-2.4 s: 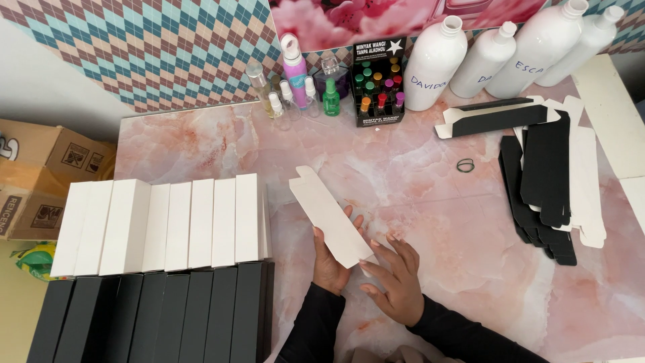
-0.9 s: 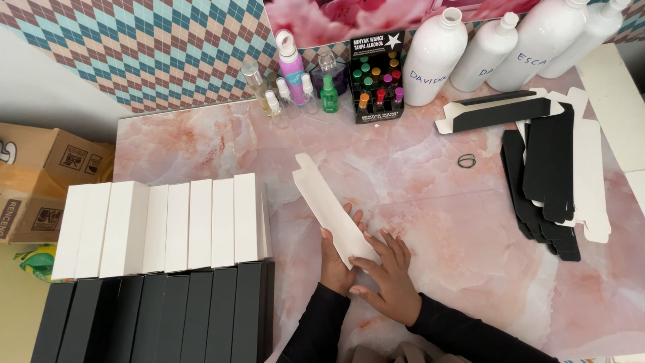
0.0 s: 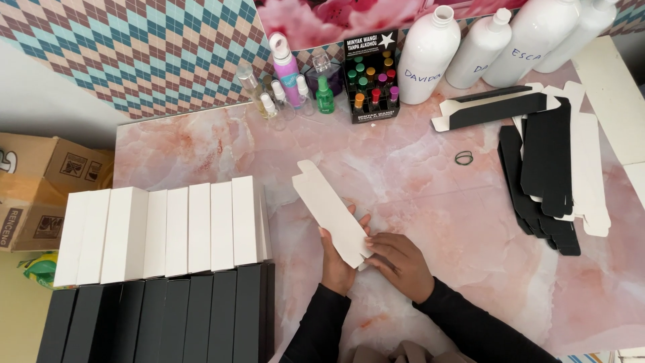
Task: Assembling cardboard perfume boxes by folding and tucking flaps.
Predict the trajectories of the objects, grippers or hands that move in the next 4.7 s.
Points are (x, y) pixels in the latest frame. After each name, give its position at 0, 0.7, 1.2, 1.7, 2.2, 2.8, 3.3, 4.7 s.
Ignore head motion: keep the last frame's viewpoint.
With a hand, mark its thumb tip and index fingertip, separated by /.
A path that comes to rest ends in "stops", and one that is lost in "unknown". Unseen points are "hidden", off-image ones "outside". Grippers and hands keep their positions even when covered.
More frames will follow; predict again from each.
white cardboard perfume box: (333, 215) (338, 217) (375, 232) (374, 253) (346, 237) (328, 236) (331, 242) (355, 240)
left hand: (319, 230)/(348, 204) (328, 231)/(359, 211) (358, 245)/(389, 228) (362, 254)/(396, 236) (374, 257)/(341, 202) (337, 242)/(342, 215) (325, 245)/(346, 215) (368, 233)/(333, 199)
right hand: (366, 260)/(366, 244) (372, 254)/(368, 248) (397, 236)/(403, 213) (405, 231)/(421, 222) (390, 237)/(395, 239) (388, 268)/(357, 242) (378, 264)/(353, 256) (366, 265)/(373, 225)

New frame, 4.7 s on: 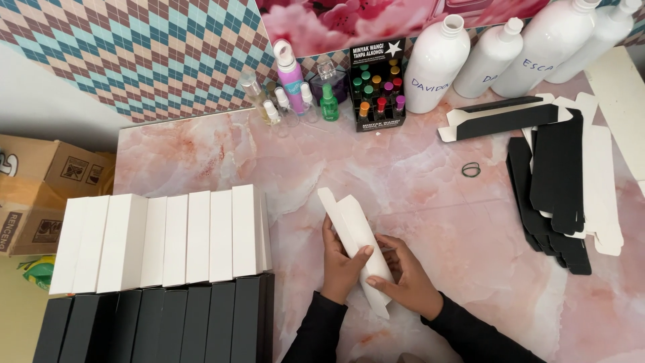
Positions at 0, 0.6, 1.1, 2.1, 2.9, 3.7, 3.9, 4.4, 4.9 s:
white cardboard perfume box: (358, 252) (367, 249) (372, 255) (375, 258) (375, 258) (372, 258) stops
left hand: (371, 246)/(336, 209) (367, 238)/(351, 207) (365, 246)/(369, 219) (384, 255)/(378, 225) (390, 255)/(384, 227) (382, 254)/(384, 228) (372, 254)/(371, 224) (373, 299)/(365, 269) (372, 299)/(364, 270)
right hand: (368, 278)/(376, 236) (375, 264)/(372, 232) (374, 256)/(372, 225) (385, 226)/(394, 226) (395, 248)/(404, 250) (393, 288)/(382, 271) (389, 279)/(376, 262) (359, 250)/(361, 219) (340, 223)/(358, 178)

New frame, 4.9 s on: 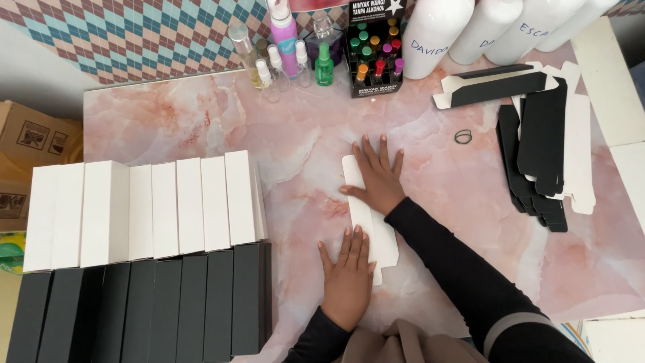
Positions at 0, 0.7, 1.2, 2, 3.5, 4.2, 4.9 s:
left hand: (374, 261)/(366, 234) (373, 286)/(367, 258) (363, 232)/(368, 210) (386, 246)/(370, 196) (390, 247)/(364, 196) (383, 243)/(368, 211) (390, 252)/(376, 214)
right hand: (339, 189)/(357, 143) (345, 210)/(354, 168) (356, 231)/(367, 183) (387, 227)/(399, 192) (396, 256)/(403, 223) (390, 256)/(381, 233) (368, 180)/(384, 173)

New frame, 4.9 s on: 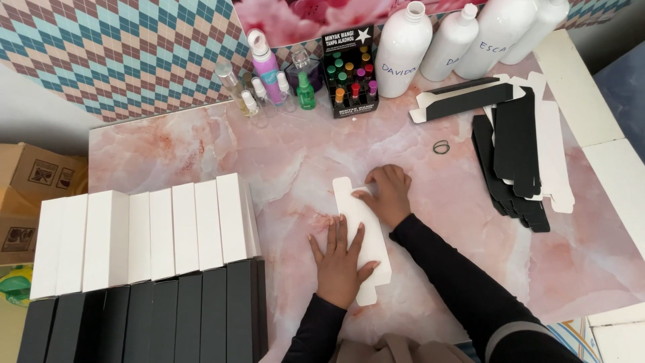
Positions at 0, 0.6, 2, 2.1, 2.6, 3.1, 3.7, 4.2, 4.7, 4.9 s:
left hand: (378, 261)/(362, 225) (380, 262)/(358, 224) (366, 260)/(342, 222) (366, 260)/(346, 222) (372, 269)/(355, 229) (372, 268)/(359, 231) (374, 269)/(360, 231) (375, 271)/(360, 232) (363, 261)/(346, 227) (372, 272)/(354, 236)
right hand: (354, 193)/(369, 186) (383, 226)/(388, 225) (368, 250)/(358, 239) (369, 249)/(359, 239) (363, 225)/(364, 224) (373, 216)/(377, 213) (387, 272)/(393, 274) (390, 295)/(396, 293) (375, 263)/(377, 234) (377, 260)/(380, 226)

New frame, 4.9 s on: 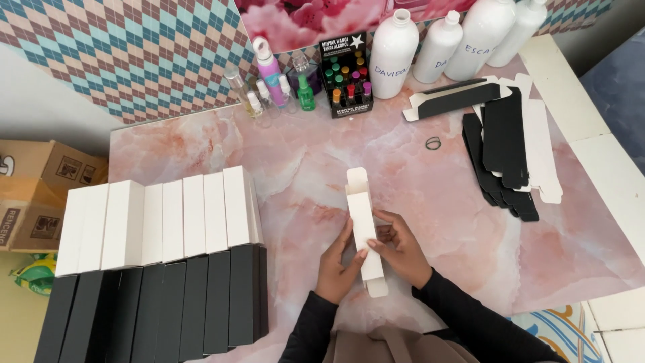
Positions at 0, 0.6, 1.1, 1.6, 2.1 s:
white cardboard perfume box: (365, 231) (367, 253) stops
left hand: (365, 252)/(349, 219) (361, 251)/(333, 206) (359, 227)/(337, 193) (357, 226)/(336, 195) (357, 222)/(338, 199)
right hand: (370, 242)/(374, 212) (363, 228)/(365, 192) (372, 210)/(372, 218) (362, 215)/(359, 203) (365, 214)/(367, 222)

